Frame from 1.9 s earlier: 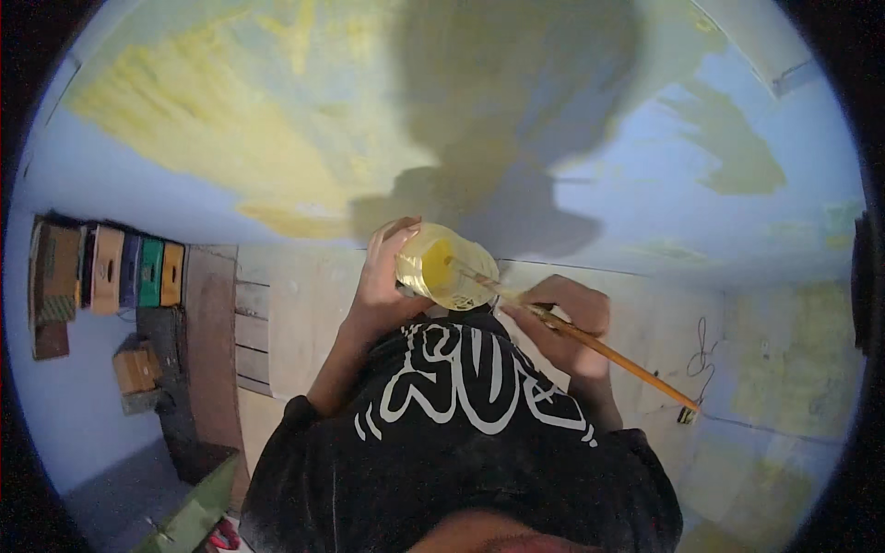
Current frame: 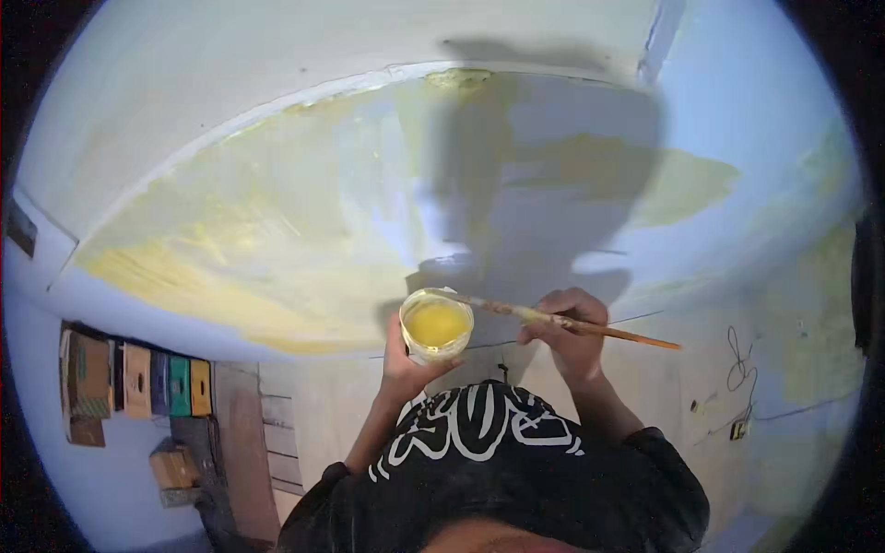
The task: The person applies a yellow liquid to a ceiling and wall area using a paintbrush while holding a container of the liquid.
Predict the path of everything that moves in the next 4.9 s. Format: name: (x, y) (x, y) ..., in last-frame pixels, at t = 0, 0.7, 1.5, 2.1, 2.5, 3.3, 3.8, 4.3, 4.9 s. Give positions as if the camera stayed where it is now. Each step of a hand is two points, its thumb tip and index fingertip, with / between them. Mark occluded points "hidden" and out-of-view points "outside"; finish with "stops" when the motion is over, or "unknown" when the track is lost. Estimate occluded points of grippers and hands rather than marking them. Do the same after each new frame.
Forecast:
plastic cup of yellow paint: (437, 325) (433, 316) (427, 321) (426, 327) (426, 330) (423, 356) (436, 335) (433, 331) (463, 312)
long orange-handled paintbrush: (556, 321) (542, 263) (525, 227) (534, 271) (512, 278) (524, 245) (563, 193) (587, 186) (589, 296)
left hand: (461, 361)/(421, 304) (462, 344)/(412, 295) (456, 350)/(405, 301) (456, 356)/(407, 306) (456, 360)/(408, 310) (447, 386)/(407, 337) (461, 369)/(415, 317) (456, 364)/(413, 313) (470, 340)/(430, 290)
right hand: (533, 319)/(539, 310) (522, 261)/(524, 248) (516, 237)/(521, 227) (511, 267)/(508, 257) (496, 272)/(488, 265) (502, 253)/(507, 250) (536, 183)/(544, 184) (555, 172)/(559, 174) (554, 298)/(567, 289)

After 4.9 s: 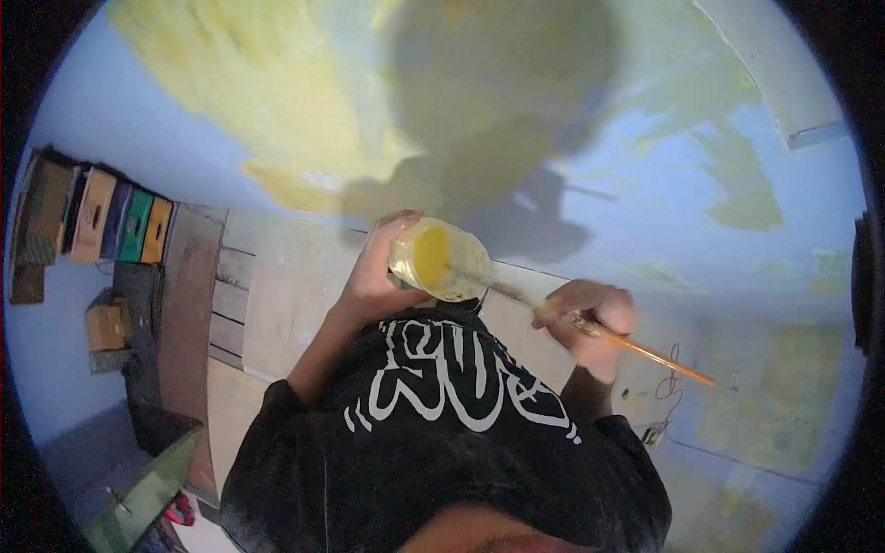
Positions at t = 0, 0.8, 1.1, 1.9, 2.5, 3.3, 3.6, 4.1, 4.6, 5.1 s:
plastic cup of yellow paint: (438, 259) (437, 271) (431, 260) (497, 222) (516, 208) (519, 218) (530, 219) (521, 217) (484, 221) (472, 218)
long orange-handled paintbrush: (575, 322) (531, 341) (552, 329) (627, 269) (652, 251) (729, 210) (718, 237) (689, 238) (663, 234) (664, 236)
left hand: (434, 290)/(414, 221) (423, 287)/(424, 218) (423, 281)/(418, 210) (507, 259)/(482, 187) (533, 252)/(499, 181) (537, 263)/(505, 186) (540, 261)/(506, 184) (538, 261)/(505, 183) (517, 260)/(467, 194) (503, 256)/(459, 191)
right hand: (540, 304)/(558, 303) (481, 312)/(489, 308) (499, 305)/(506, 296) (602, 259)/(612, 258) (632, 232)/(639, 221) (702, 194)/(709, 191) (685, 201)/(692, 199) (659, 214)/(670, 196) (646, 222)/(655, 202) (645, 221)/(661, 207)

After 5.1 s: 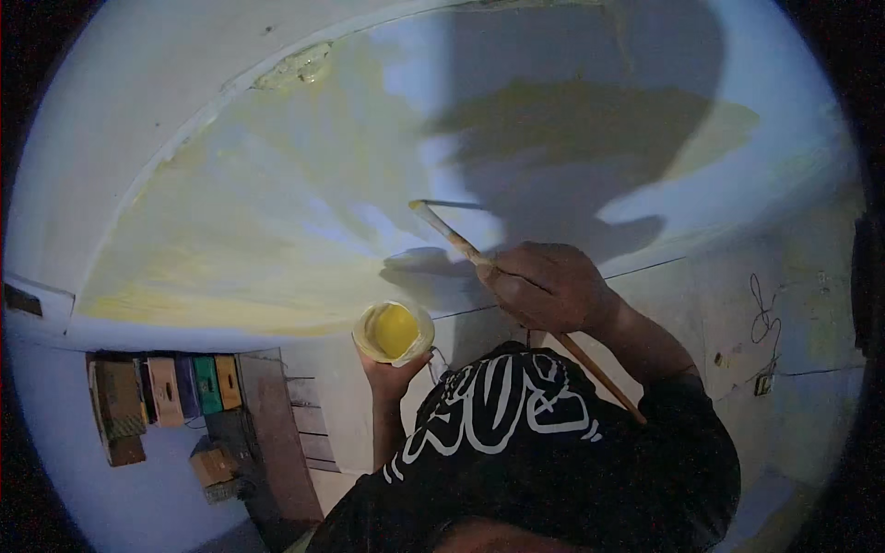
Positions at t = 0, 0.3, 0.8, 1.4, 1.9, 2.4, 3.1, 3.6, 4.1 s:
plastic cup of yellow paint: (393, 333) (391, 336) (390, 343) (400, 335) (409, 344) (422, 352) (431, 360) (431, 354) (427, 345)
long orange-handled paintbrush: (520, 296) (517, 324) (515, 320) (531, 299) (485, 387) (500, 383) (519, 404) (542, 373) (586, 344)
left hand: (430, 352)/(378, 314) (426, 358)/(374, 317) (425, 365)/(373, 321) (427, 355)/(368, 314) (418, 352)/(372, 322) (428, 362)/(391, 333) (434, 369)/(397, 337) (443, 365)/(404, 332) (454, 370)/(398, 327)
right hand: (495, 290)/(492, 275) (494, 297)/(487, 286) (489, 292)/(485, 280) (501, 286)/(501, 278) (443, 383)/(448, 378) (457, 381)/(461, 375) (483, 393)/(487, 389) (497, 368)/(510, 373) (556, 334)/(559, 334)

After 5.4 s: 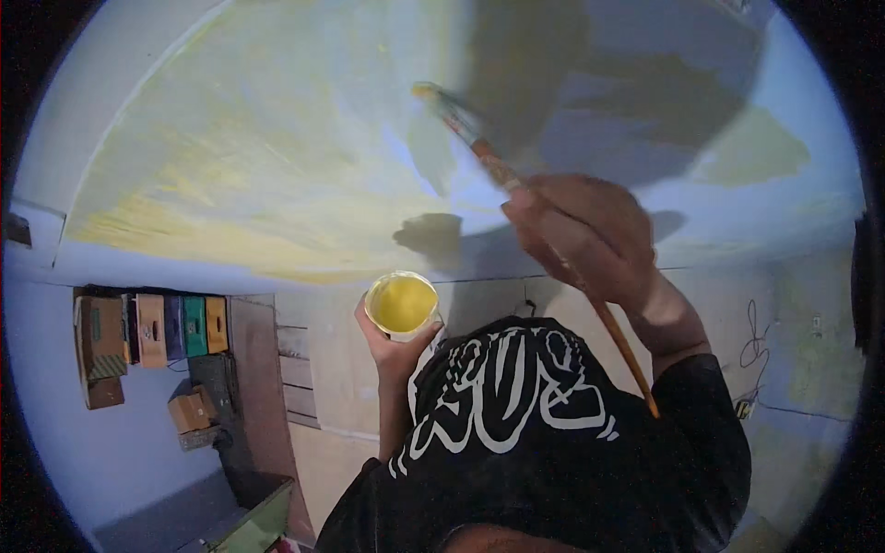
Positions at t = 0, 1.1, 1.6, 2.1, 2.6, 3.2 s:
plastic cup of yellow paint: (401, 306) (395, 316) (396, 307) (391, 313) (440, 324) (467, 344)
long orange-handled paintbrush: (542, 229) (509, 274) (524, 262) (536, 211) (583, 316) (557, 389)
left hand: (438, 324)/(373, 290) (432, 339)/(368, 294) (430, 332)/(373, 288) (420, 335)/(367, 289) (446, 343)/(403, 296) (463, 352)/(434, 316)
right hand: (504, 240)/(502, 215) (486, 251)/(481, 235) (497, 235)/(496, 220) (508, 182)/(511, 176) (540, 311)/(561, 313) (513, 377)/(517, 372)

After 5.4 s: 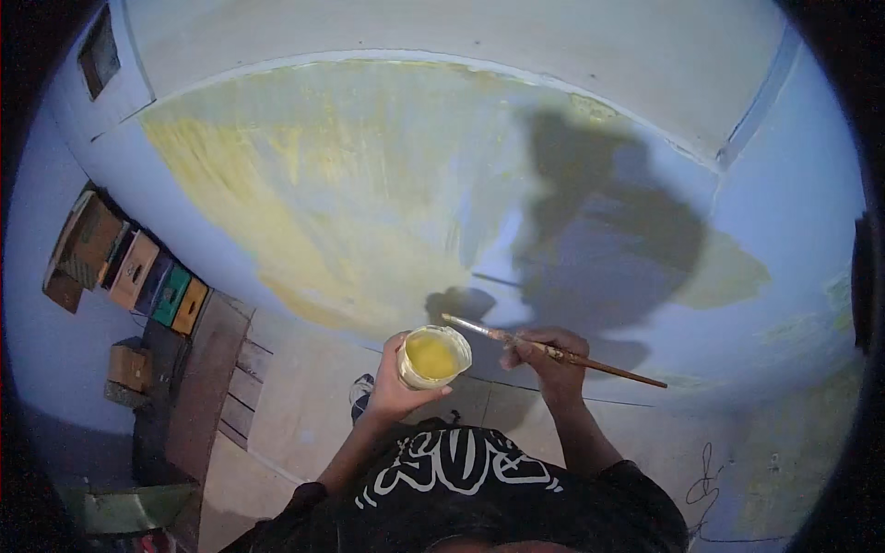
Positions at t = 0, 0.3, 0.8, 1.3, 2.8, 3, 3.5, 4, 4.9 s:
plastic cup of yellow paint: (433, 357) (440, 362) (426, 354) (438, 358) (440, 361) (436, 360) (439, 365) (439, 365) (368, 343)
long orange-handled paintbrush: (553, 353) (543, 347) (523, 340) (531, 337) (526, 323) (554, 249) (550, 238) (551, 258) (477, 353)
left hand: (448, 390)/(412, 333) (451, 393)/(421, 339) (438, 383)/(411, 332) (450, 388)/(418, 339) (451, 388)/(421, 341) (449, 386)/(418, 340) (452, 390)/(426, 342) (448, 394)/(422, 340) (366, 370)/(364, 313)
right hand: (518, 344)/(521, 338) (509, 310)/(511, 298) (499, 298)/(501, 291) (509, 292)/(509, 290) (502, 284)/(499, 278) (524, 224)/(523, 218) (516, 210)/(523, 209) (514, 227)/(514, 223) (475, 314)/(476, 307)

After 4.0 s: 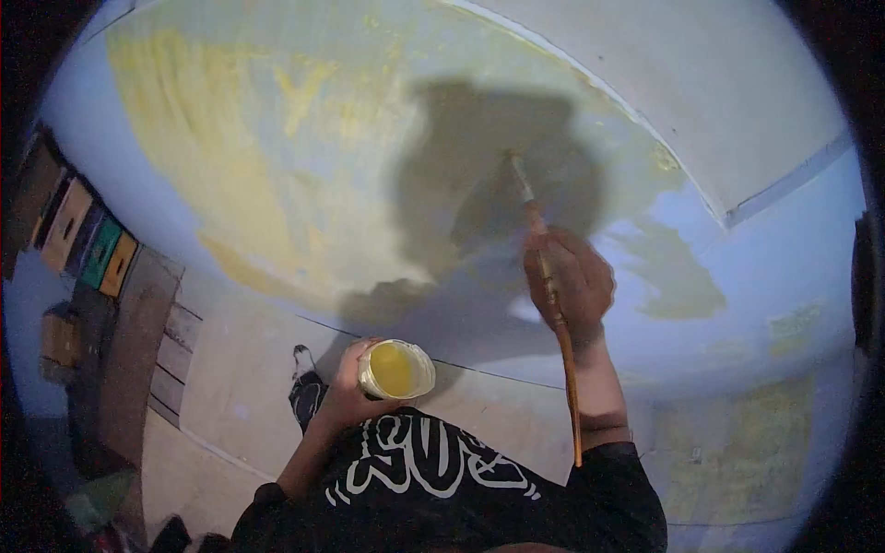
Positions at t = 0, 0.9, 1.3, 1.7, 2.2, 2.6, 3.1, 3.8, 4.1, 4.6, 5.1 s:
plastic cup of yellow paint: (396, 371) (319, 345) (303, 329) (288, 325) (280, 338) (303, 353) (309, 350) (303, 325) (294, 300) (303, 311) (290, 308)
long orange-handled paintbrush: (553, 294) (438, 360) (446, 350) (394, 403) (318, 424) (362, 442) (388, 443) (380, 402) (421, 354) (415, 321) (403, 310)
left hand: (405, 401)/(377, 342) (318, 376)/(313, 308) (299, 361)/(302, 293) (284, 351)/(281, 281) (279, 355)/(272, 298) (299, 367)/(294, 313) (303, 368)/(309, 307) (298, 360)/(306, 291) (295, 338)/(295, 268) (319, 349)/(294, 280) (308, 343)/(278, 279)
right hand: (515, 251)/(521, 250) (437, 317)/(439, 311) (445, 305)/(450, 303) (361, 360)/(371, 360) (291, 386)/(294, 379) (328, 408)/(324, 397) (345, 400)/(354, 407) (364, 376)/(360, 368) (394, 311)/(408, 300) (397, 276)/(395, 252) (389, 262)/(385, 246)

